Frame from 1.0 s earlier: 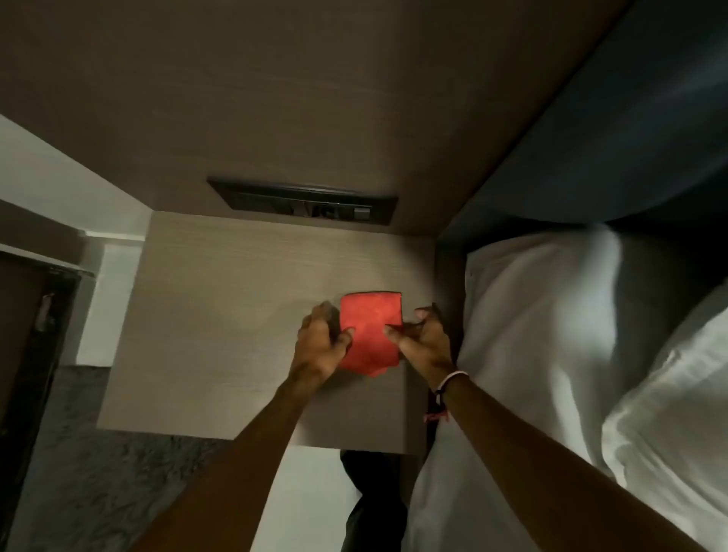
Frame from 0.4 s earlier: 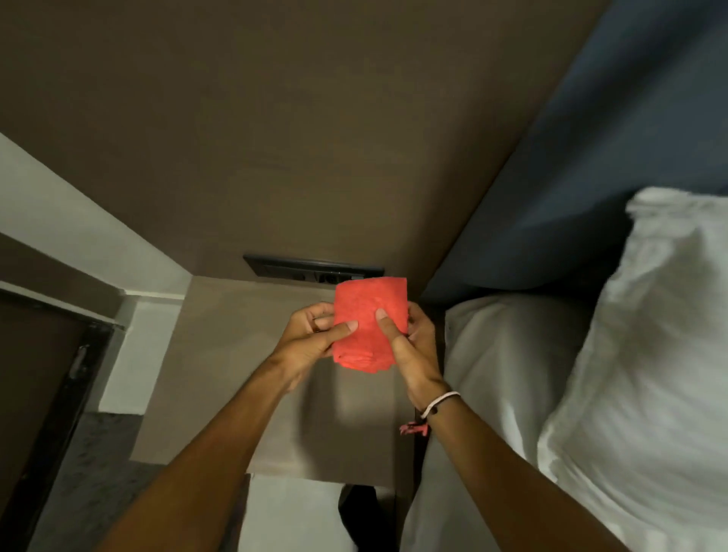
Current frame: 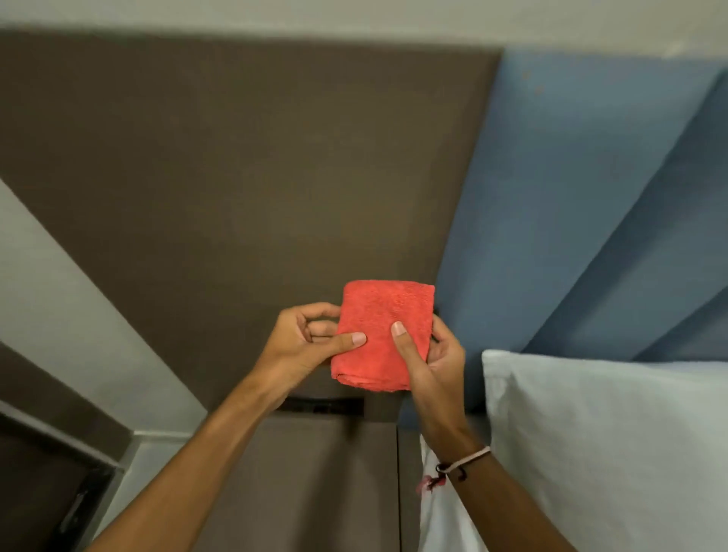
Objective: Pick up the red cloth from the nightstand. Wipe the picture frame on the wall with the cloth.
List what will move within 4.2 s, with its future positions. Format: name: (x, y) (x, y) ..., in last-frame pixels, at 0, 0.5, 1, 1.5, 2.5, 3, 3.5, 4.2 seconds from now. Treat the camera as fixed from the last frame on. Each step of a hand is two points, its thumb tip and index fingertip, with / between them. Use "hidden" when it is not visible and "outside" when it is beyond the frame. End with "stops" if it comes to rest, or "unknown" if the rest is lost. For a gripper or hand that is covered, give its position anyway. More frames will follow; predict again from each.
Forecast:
red folded cloth: (384, 335) outside hidden hidden hidden hidden hidden hidden
left hand: (361, 343)/(358, 326) outside unknown

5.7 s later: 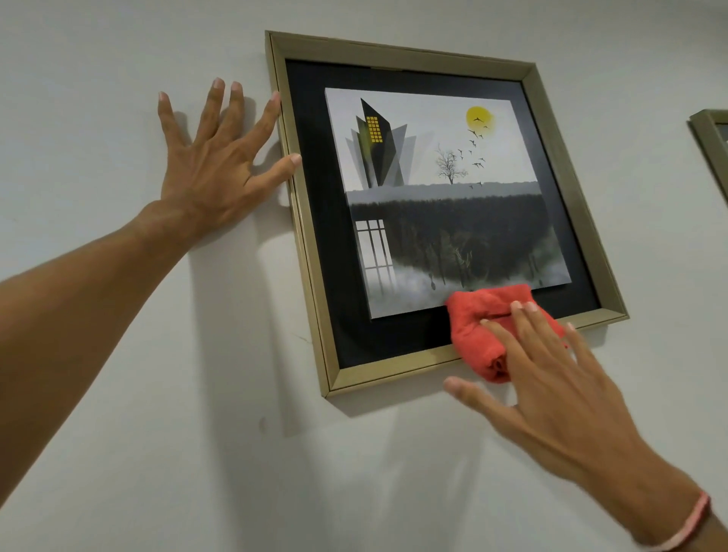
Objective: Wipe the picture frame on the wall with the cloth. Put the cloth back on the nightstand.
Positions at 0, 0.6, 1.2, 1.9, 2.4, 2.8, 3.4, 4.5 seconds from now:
red folded cloth: (503, 330) (393, 354) (490, 332) (516, 327) (401, 353) (337, 371) outside hidden
left hand: (292, 158)/(272, 92) (291, 159)/(271, 92) (292, 156)/(271, 91) (296, 170)/(270, 102) (295, 170)/(270, 104) (280, 166)/(262, 113) outside/(117, 532) unknown
right hand: (459, 376)/(487, 309) (303, 451)/(368, 330) (407, 357)/(454, 322) (461, 341)/(504, 312) (329, 394)/(372, 331) (318, 318)/(328, 330) (166, 499)/(153, 497) unknown

